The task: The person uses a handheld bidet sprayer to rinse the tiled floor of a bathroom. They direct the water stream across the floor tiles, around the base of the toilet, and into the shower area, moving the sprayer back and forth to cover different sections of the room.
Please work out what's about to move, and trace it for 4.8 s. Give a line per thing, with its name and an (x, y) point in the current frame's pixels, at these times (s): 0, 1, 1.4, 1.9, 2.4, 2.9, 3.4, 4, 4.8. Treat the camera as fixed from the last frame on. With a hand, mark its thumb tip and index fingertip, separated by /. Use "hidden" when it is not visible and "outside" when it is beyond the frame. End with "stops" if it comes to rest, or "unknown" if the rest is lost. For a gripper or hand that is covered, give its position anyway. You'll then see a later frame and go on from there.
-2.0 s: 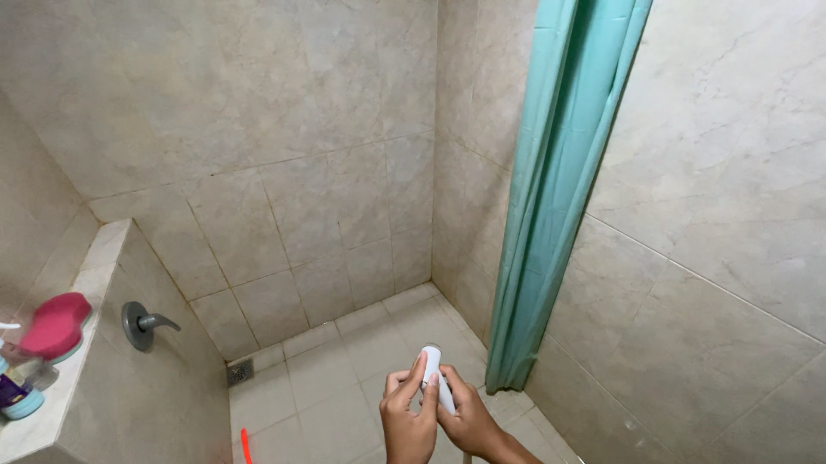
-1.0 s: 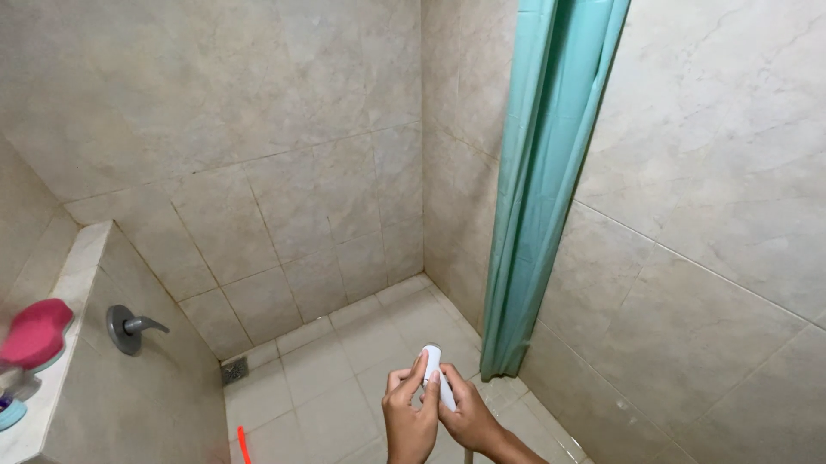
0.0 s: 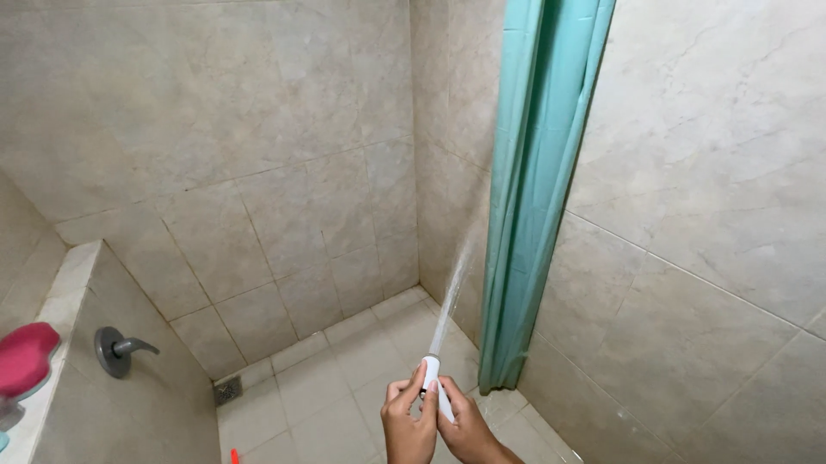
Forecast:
white handheld bidet sprayer with hose: (434, 380) (381, 377) (357, 382) (335, 378) (312, 395) (328, 385) (364, 371) (353, 382) (304, 407)
left hand: (432, 387)/(422, 362) (383, 385)/(368, 361) (360, 394)/(343, 370) (340, 392)/(318, 367) (322, 403)/(293, 383) (340, 393)/(309, 373) (375, 379)/(350, 356) (364, 390)/(339, 368) (316, 413)/(284, 399)
right hand: (428, 404)/(424, 385) (383, 401)/(374, 374) (361, 411)/(351, 381) (338, 403)/(329, 371) (319, 423)/(304, 387) (337, 411)/(324, 379) (371, 398)/(367, 370) (362, 411)/(355, 382) (322, 437)/(307, 407)

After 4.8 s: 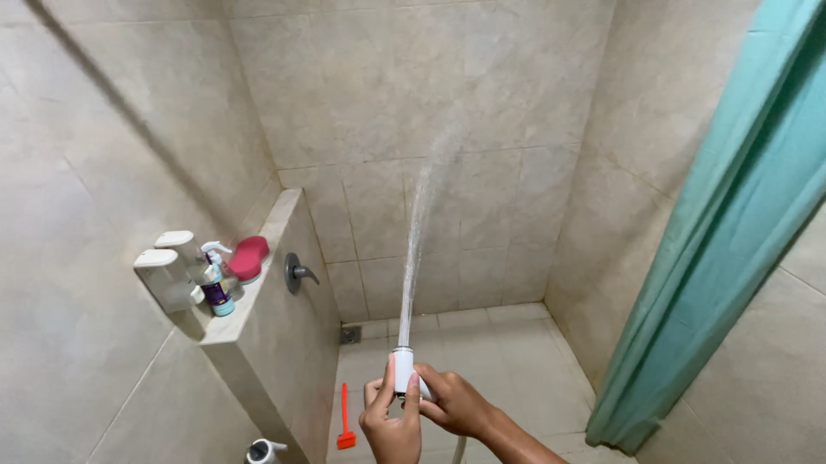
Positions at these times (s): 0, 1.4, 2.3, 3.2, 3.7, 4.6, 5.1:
white handheld bidet sprayer with hose: (405, 370) (423, 361) (377, 365) (418, 345) (463, 345) (467, 354) (446, 361)
left hand: (414, 380)/(392, 356) (432, 366)/(407, 351) (387, 369)/(358, 355) (422, 349)/(406, 330) (468, 346)/(456, 328) (474, 357)/(460, 333) (454, 366)/(436, 343)
right hand: (413, 403)/(407, 371) (438, 380)/(419, 363) (393, 384)/(370, 365) (418, 368)/(409, 352) (457, 384)/(468, 348) (471, 380)/(471, 352) (458, 385)/(450, 357)

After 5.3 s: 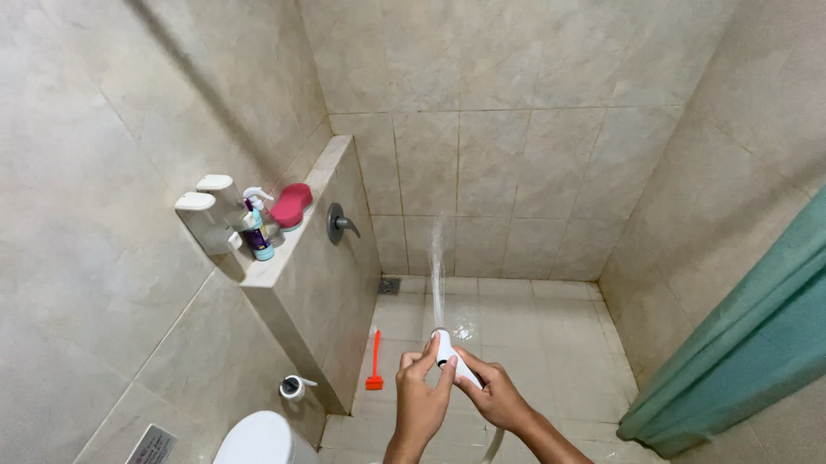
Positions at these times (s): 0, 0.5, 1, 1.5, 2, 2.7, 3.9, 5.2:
white handheld bidet sprayer with hose: (447, 352) (419, 351) (442, 342) (481, 336) (514, 339) (518, 343) (524, 358) (557, 373)
left hand: (452, 361)/(438, 333) (427, 361)/(406, 334) (448, 354)/(429, 325) (487, 347)/(472, 316) (520, 353)/(508, 319) (519, 353)/(513, 320) (523, 372)/(521, 340) (553, 386)/(557, 352)
right hand: (457, 377)/(453, 345) (432, 373)/(421, 343) (453, 364)/(444, 333) (488, 361)/(486, 329) (513, 366)/(520, 339) (516, 371)/(526, 341) (510, 379)/(510, 363) (543, 390)/(545, 372)

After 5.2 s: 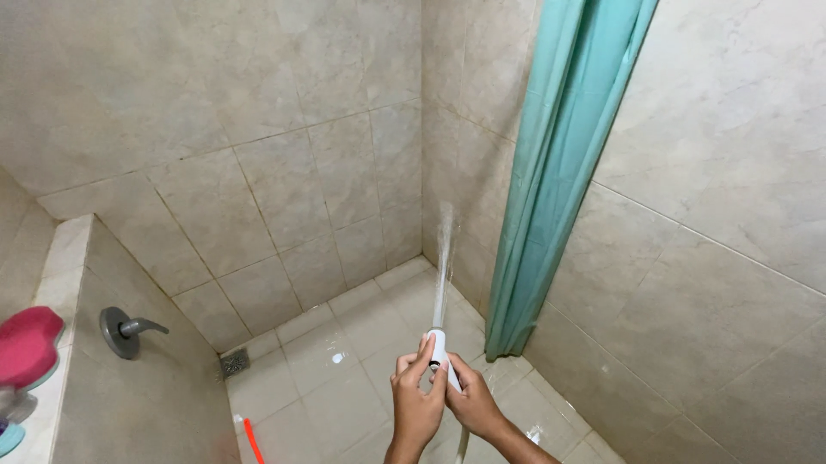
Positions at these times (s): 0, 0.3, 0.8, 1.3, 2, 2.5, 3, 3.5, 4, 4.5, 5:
white handheld bidet sprayer with hose: (440, 353) (444, 346) (443, 333) (441, 319) (448, 304) (444, 307) (424, 323) (408, 348) (399, 364) (391, 373) (390, 375)
left hand: (443, 367)/(432, 336) (449, 362)/(437, 332) (448, 344)/(435, 317) (450, 329)/(435, 302) (459, 313)/(447, 290) (457, 314)/(443, 291) (439, 330)/(421, 310) (427, 353)/(403, 336) (417, 367)/(389, 354) (409, 377)/(380, 365) (408, 377)/(379, 366)
right hand: (437, 375)/(431, 359) (442, 369)/(434, 361) (440, 356)/(431, 343) (440, 344)/(431, 335) (447, 327)/(441, 324) (445, 335)/(440, 329) (430, 342)/(415, 340) (420, 369)/(404, 367) (409, 379)/(388, 379) (405, 389)/(382, 389) (403, 391)/(382, 392)

